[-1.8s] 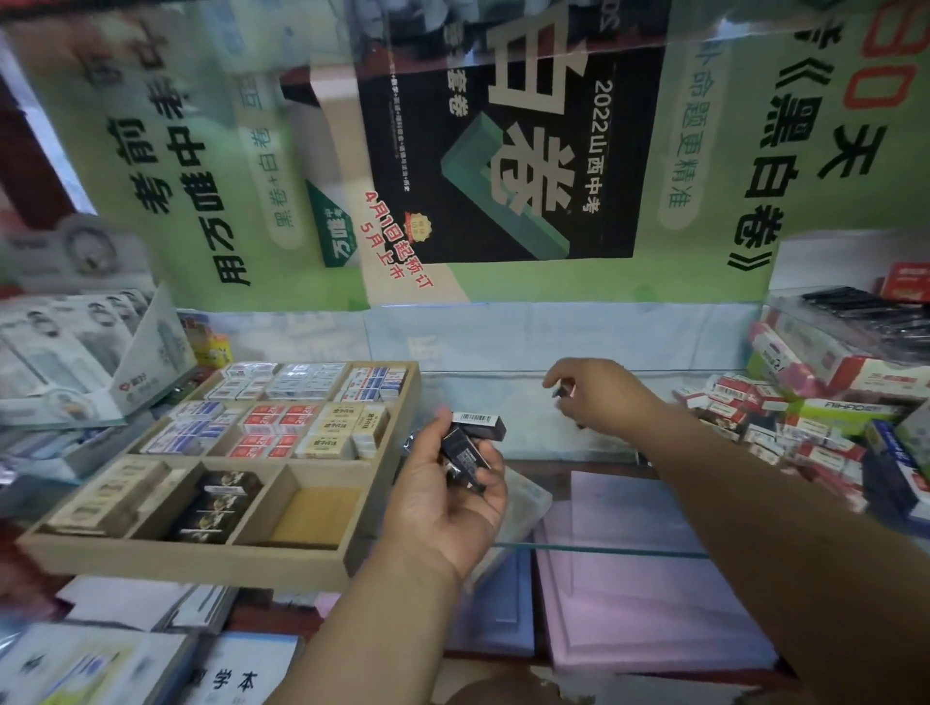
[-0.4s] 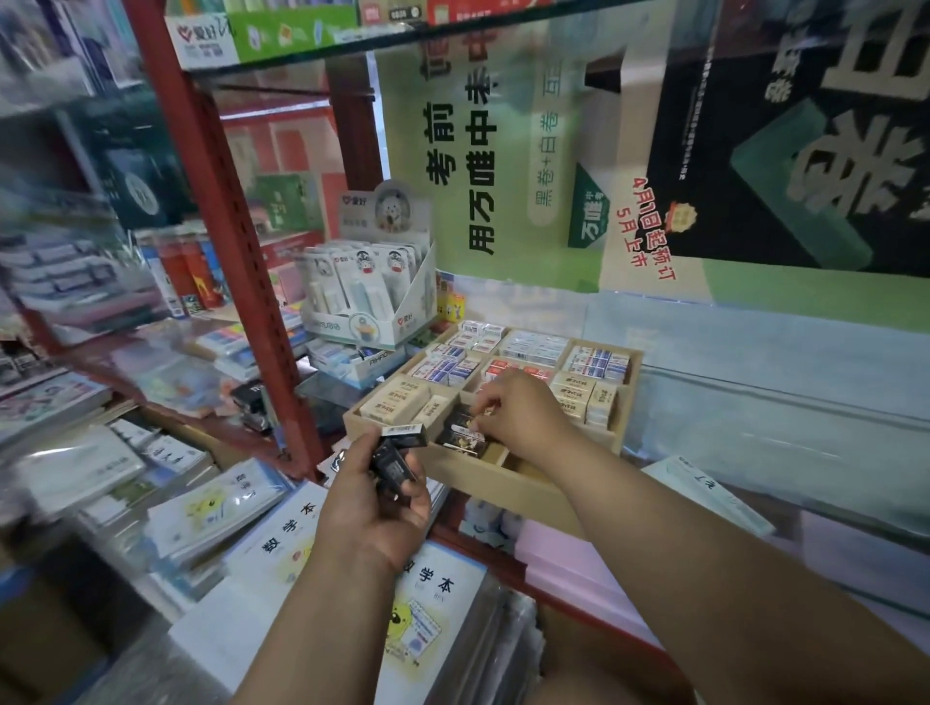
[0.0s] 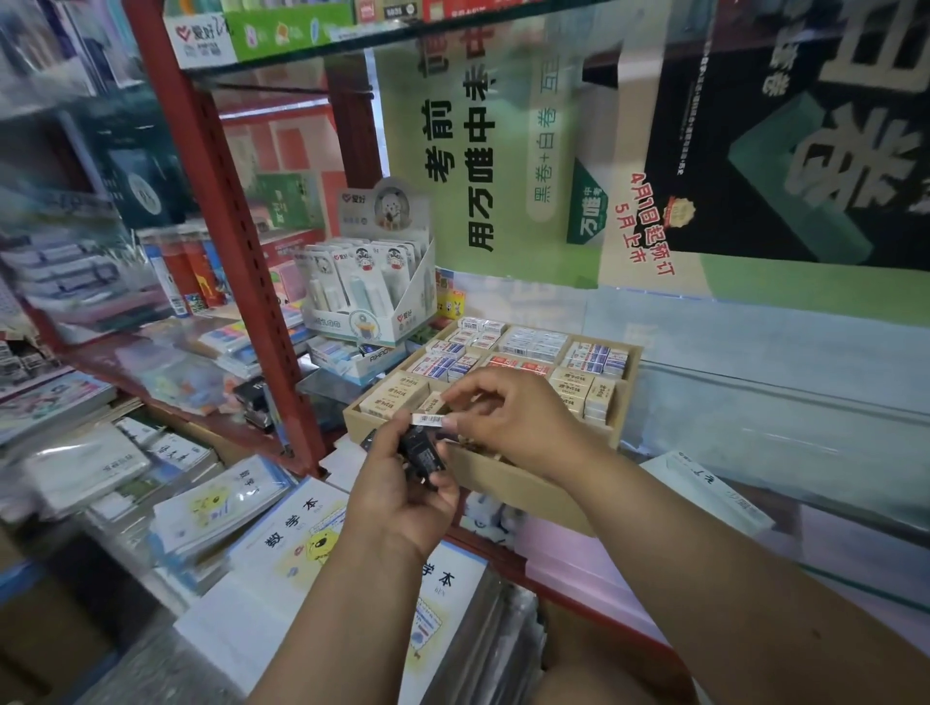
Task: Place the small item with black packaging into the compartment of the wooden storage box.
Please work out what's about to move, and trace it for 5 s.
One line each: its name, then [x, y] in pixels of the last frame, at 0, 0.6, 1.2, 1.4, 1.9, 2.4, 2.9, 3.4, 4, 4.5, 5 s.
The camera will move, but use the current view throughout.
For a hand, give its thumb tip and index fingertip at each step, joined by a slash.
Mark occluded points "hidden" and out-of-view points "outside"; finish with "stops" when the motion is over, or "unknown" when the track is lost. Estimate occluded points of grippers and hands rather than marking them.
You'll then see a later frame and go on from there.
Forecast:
small black eraser: [429, 422] [459, 432] [453, 434] hidden hidden hidden hidden hidden hidden hidden hidden
small black eraser: [421, 452] [406, 444] [415, 431] [419, 421] [453, 397] [450, 433] hidden hidden hidden hidden hidden
bunch of black erasers: [413, 458] [375, 455] [369, 449] [378, 444] [372, 441] [357, 451] [383, 453] [427, 422] [419, 414] [395, 426] [397, 447]
small black eraser: hidden hidden hidden hidden hidden hidden hidden [449, 422] [464, 407] [504, 411] [489, 436]
left hand: [420, 408]/[430, 416] [410, 442]/[407, 423] [414, 430]/[423, 429] [421, 418]/[435, 419] [412, 414]/[420, 413] [393, 425]/[402, 432] [397, 423]/[419, 426] [435, 411]/[449, 403] [447, 396]/[449, 395] [408, 403]/[427, 412] [390, 406]/[422, 415]
right hand: [442, 421]/[439, 400] [464, 425]/[466, 424] [439, 424]/[433, 401] [425, 436]/[426, 411] [456, 403]/[459, 390] [445, 436]/[445, 436] [453, 394]/[443, 411] [462, 442]/[446, 401] [463, 409]/[457, 386] [504, 406]/[516, 407] [500, 370]/[500, 421]

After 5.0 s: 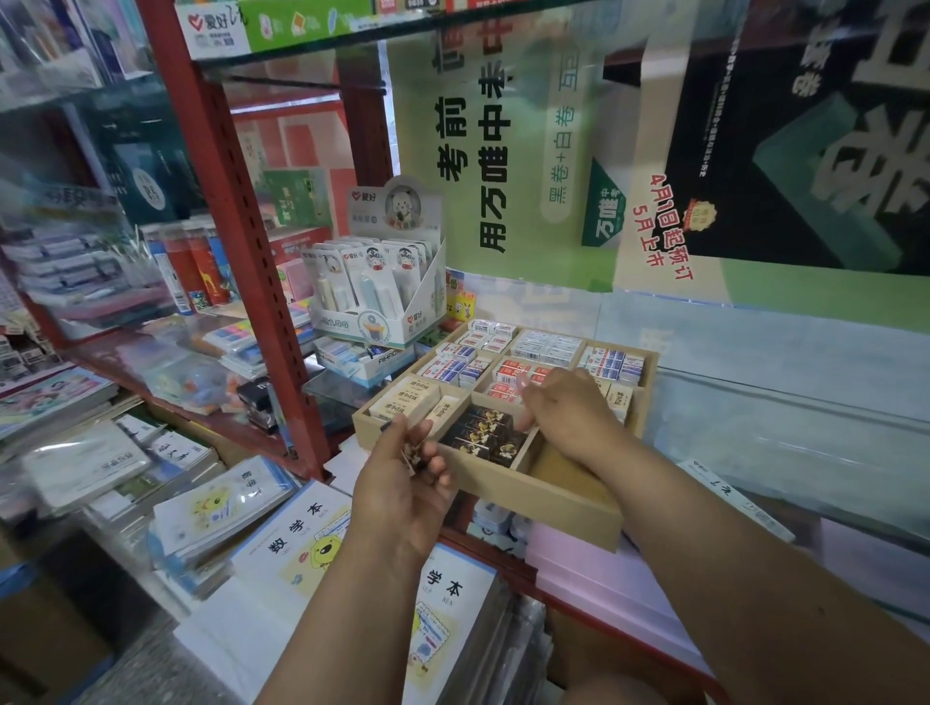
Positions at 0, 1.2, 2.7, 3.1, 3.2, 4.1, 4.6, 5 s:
bunch of black erasers: [413, 456] [486, 397] hidden hidden hidden hidden hidden hidden
bunch of black erasers: hidden hidden outside [889, 483] [903, 461] [815, 493] [786, 495] [780, 501]
left hand: [405, 413]/[439, 423] [447, 417]/[450, 403] [864, 526]/[874, 522] [843, 500]/[869, 509] [837, 481]/[871, 502] [822, 453]/[857, 460] [792, 454]/[825, 462] [789, 454]/[820, 469]
right hand: [519, 377]/[517, 429] [498, 403]/[499, 392] [899, 502]/outside [873, 478]/[891, 471] [882, 449]/[891, 454] [904, 535]/[929, 521] outside [902, 491]/[927, 481]

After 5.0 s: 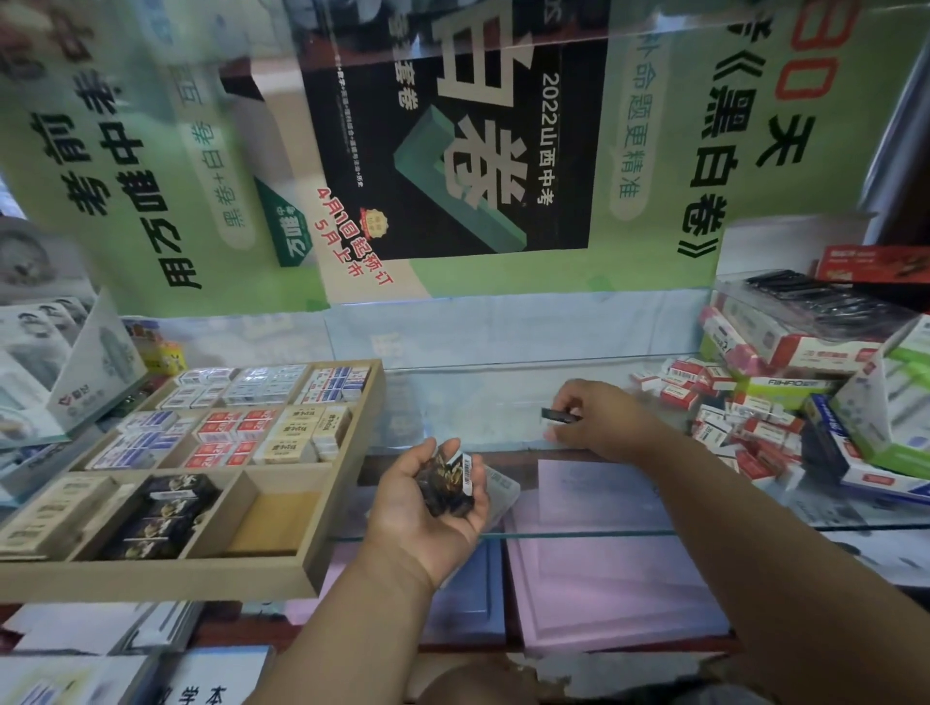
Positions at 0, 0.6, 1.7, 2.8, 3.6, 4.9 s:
bunch of black erasers: [446, 483] [405, 493] [310, 524] [25, 623] [65, 594] outside
small black eraser: [559, 417] [418, 442] [323, 457] [126, 524] hidden hidden
small black eraser: hidden hidden hidden [32, 606] [86, 528] [131, 525]
left hand: [447, 437]/[469, 443] [426, 453]/[431, 443] [318, 445]/[330, 454] [13, 588]/[40, 541] [35, 534]/[66, 501] outside
right hand: [548, 431]/[559, 417] [412, 461]/[420, 449] [352, 452]/[337, 427] [149, 508]/[163, 507] [116, 550]/[95, 514] [121, 525]/[116, 511]

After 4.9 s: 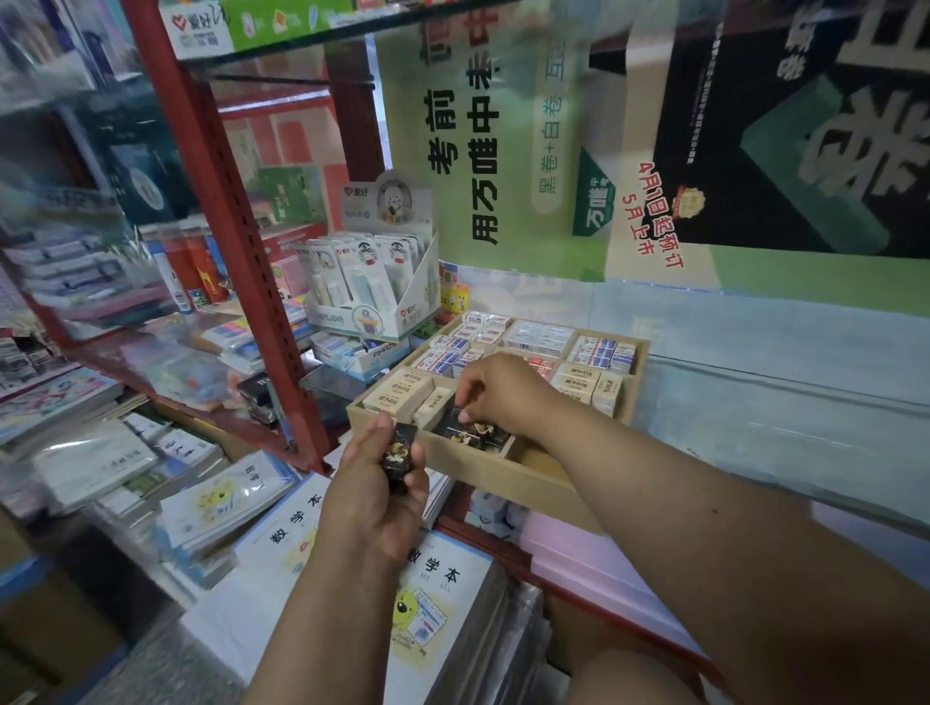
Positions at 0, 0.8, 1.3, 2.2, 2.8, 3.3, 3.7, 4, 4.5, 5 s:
bunch of black erasers: [397, 452] [420, 455] [424, 457] [428, 461] [430, 463] [441, 435] [380, 432] [379, 434] [389, 437] [452, 409]
small black eraser: [398, 448] [423, 444] [437, 431] [494, 405] [490, 409] hidden hidden hidden hidden hidden
left hand: [395, 417]/[396, 413] [418, 449]/[420, 421] [421, 431]/[434, 417] [446, 382]/[459, 432] [440, 392]/[456, 416] [448, 428]/[468, 396] [397, 416]/[413, 399] [377, 424]/[388, 408] [384, 430]/[397, 404] [446, 403]/[459, 382]
right hand: [458, 416]/[456, 404] [476, 420]/[451, 413] [461, 429]/[434, 404] [512, 406]/[498, 402] [510, 399]/[504, 418] [450, 434]/[441, 399] [483, 404]/[478, 387] [467, 422]/[463, 414] [465, 422]/[459, 431] [450, 434]/[440, 378]

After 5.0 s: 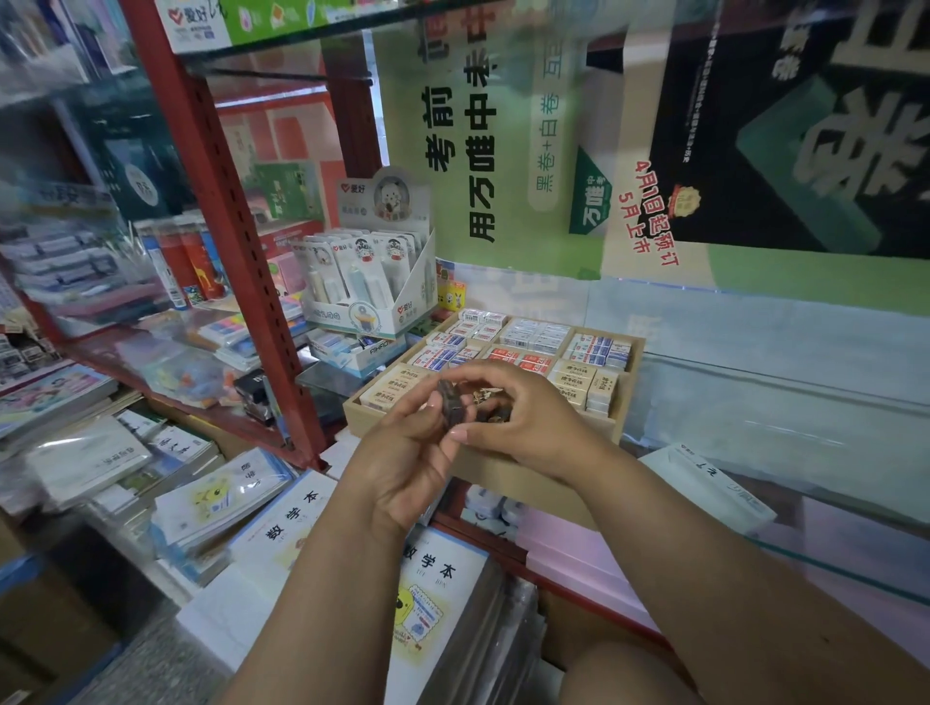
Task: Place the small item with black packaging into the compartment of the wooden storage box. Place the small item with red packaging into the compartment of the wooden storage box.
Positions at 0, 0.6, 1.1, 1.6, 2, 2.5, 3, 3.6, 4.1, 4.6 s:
bunch of black erasers: [452, 404] [473, 383] [509, 399] [491, 423] hidden hidden hidden hidden hidden hidden
left hand: [446, 398]/[459, 377] [466, 384]/[468, 389] [401, 378]/[449, 400] [409, 392]/[453, 406] [460, 396]/[492, 412] [785, 467]/[840, 501] [928, 511]/outside [879, 494]/[926, 511] [814, 472]/[852, 483] [793, 434]/[828, 448]
right hand: [449, 429]/[440, 373] [474, 411]/[475, 362] [501, 405]/[509, 385] [497, 405]/[489, 406] [537, 396]/[525, 391] [870, 475]/[858, 458] outside [893, 514]/outside [875, 504]/[861, 471] [887, 449]/[912, 473]

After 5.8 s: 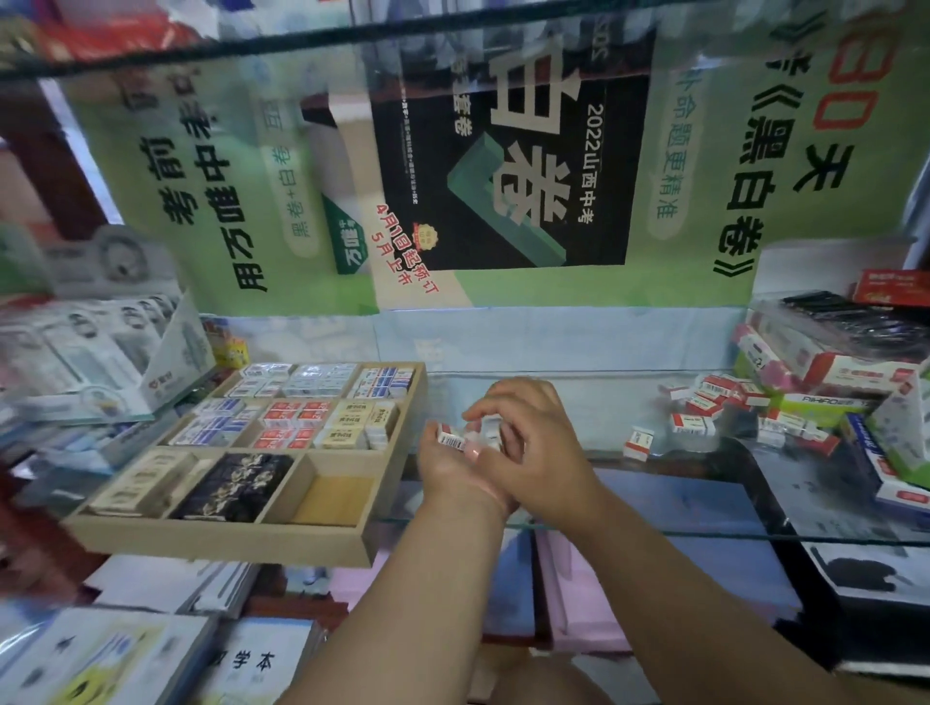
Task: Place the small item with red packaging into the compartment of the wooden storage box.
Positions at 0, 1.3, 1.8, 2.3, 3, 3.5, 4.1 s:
bunch of red-and-white erasers: [472, 438] [147, 545] [158, 542] [158, 545] [178, 528] [194, 512] [171, 521]
small red-and-white eraser: hidden [237, 508] [246, 507] [250, 512] [275, 515] [285, 492] [317, 480]
left hand: [444, 407]/[486, 408] [143, 486]/[210, 478] [144, 486]/[212, 476] [148, 485]/[214, 478] [182, 459]/[246, 458] [203, 455]/[248, 449] [169, 466]/[201, 459]
right hand: [468, 446]/[462, 423] [338, 464]/[328, 471] [343, 463]/[342, 469] [326, 480]/[335, 487] [243, 495]/[243, 478] [269, 460]/[265, 450] [323, 462]/[318, 451]

